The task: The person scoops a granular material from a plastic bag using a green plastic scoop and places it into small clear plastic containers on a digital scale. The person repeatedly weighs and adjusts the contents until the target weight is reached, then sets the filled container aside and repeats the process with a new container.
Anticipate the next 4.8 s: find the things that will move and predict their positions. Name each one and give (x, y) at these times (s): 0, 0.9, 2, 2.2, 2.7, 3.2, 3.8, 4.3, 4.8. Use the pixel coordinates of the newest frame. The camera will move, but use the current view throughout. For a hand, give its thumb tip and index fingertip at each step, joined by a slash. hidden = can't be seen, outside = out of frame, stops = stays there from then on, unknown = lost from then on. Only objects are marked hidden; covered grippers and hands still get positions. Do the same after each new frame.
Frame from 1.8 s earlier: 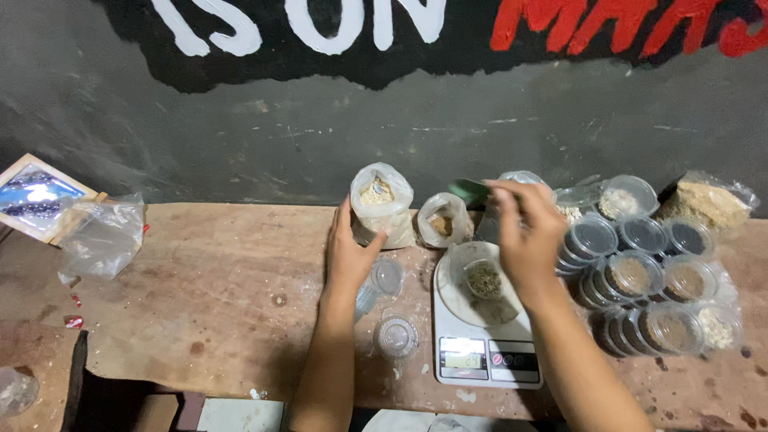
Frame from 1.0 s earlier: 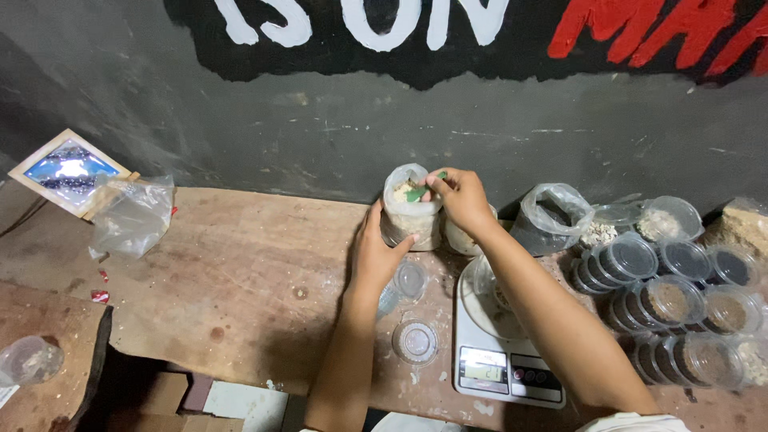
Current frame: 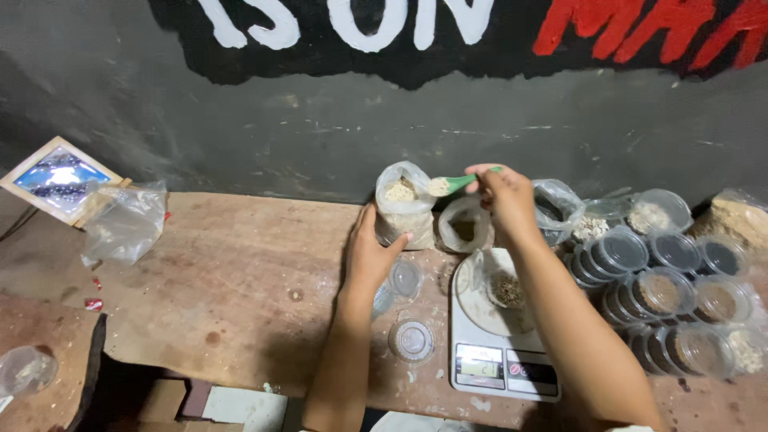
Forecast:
green plastic scoop: (461, 181) (544, 278) (417, 186) (421, 189) (438, 174) (523, 230) (532, 275) (539, 282) (534, 244)
right hand: (481, 173)/(468, 171) (572, 273)/(557, 272) (420, 175)/(416, 182) (424, 181)/(420, 189) (456, 163)/(444, 163) (545, 222)/(532, 217) (555, 270)/(545, 270) (565, 274)/(554, 277) (557, 241)/(549, 242)

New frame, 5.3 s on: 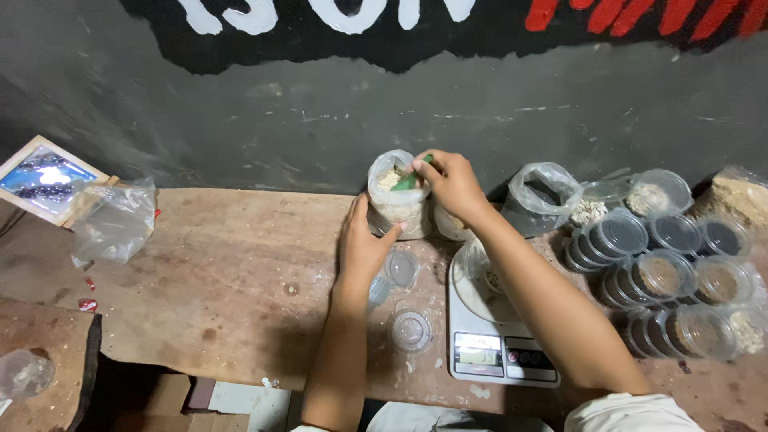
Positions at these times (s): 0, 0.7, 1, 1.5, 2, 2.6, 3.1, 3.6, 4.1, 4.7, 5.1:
green plastic scoop: (413, 176) (442, 163) (513, 196) (536, 268) (537, 266) (545, 264) (544, 271) (526, 271) (517, 194) (486, 181) (564, 270)
right hand: (416, 163)/(408, 169) (466, 153)/(453, 152) (540, 186)/(526, 180) (559, 258)/(546, 258) (562, 255)/(547, 255) (571, 254)/(556, 252) (569, 260)/(555, 259) (544, 260)/(532, 260) (547, 182)/(531, 179) (507, 173)/(494, 172) (594, 268)/(582, 266)

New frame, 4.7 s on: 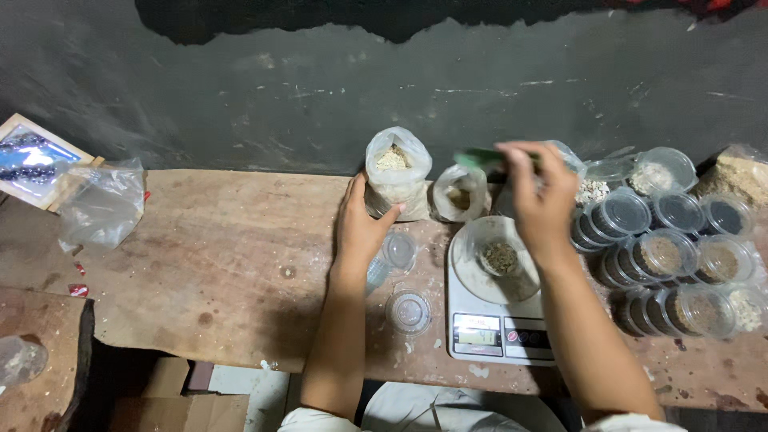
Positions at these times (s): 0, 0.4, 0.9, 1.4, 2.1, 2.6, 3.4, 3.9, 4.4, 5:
green plastic scoop: (490, 157) (564, 249) (522, 254) (539, 247) (532, 190) (405, 162) (525, 252) (597, 235) (641, 234) (522, 248)
right hand: (512, 149)/(498, 148) (599, 247)/(586, 245) (553, 249)/(539, 251) (573, 237)/(558, 239) (563, 182)/(550, 179) (413, 153)/(407, 152) (557, 244)/(543, 249) (640, 232)/(628, 228) (695, 232)/(677, 237) (550, 244)/(538, 245)

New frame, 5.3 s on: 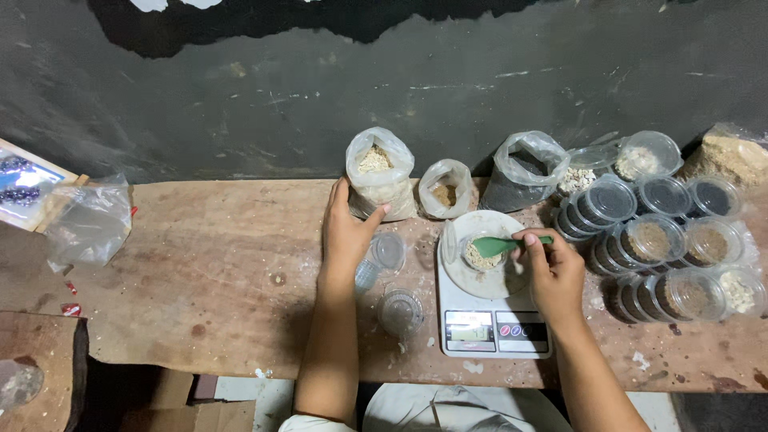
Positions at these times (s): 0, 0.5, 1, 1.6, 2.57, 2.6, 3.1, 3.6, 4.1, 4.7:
green plastic scoop: (505, 245) (526, 236) (542, 231) (426, 137) (395, 155) stops
small clear plastic container with hinged lid: (484, 252) (484, 252) (484, 252) (484, 252) (459, 249) (458, 250) (488, 257) (487, 253) (490, 252) (584, 281)
left hand: (386, 212)/(353, 175) (386, 211)/(353, 175) (386, 209)/(352, 173) (385, 213)/(351, 175) (354, 206)/(322, 164) (352, 205)/(319, 165) (320, 204)/(297, 176) (324, 202)/(312, 177) (329, 199)/(319, 177) (326, 195)/(318, 177)
right hand: (529, 236)/(514, 238) (556, 224)/(540, 226) (574, 219)/(558, 219) (441, 119)/(427, 122) (443, 264)/(434, 245) (440, 281)/(425, 260) (484, 283)/(489, 276) (494, 283)/(479, 266) (490, 280)/(477, 254) (588, 317)/(593, 293)

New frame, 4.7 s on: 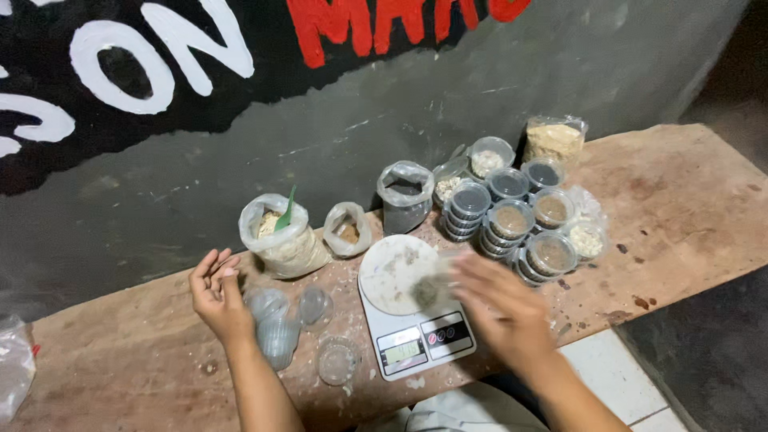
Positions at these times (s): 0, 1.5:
small clear plastic container with hinged lid: (452, 271) (595, 234)
left hand: (225, 269)/(214, 254) (183, 307)/(164, 296)
right hand: (457, 299)/(450, 279) (631, 310)/(628, 316)

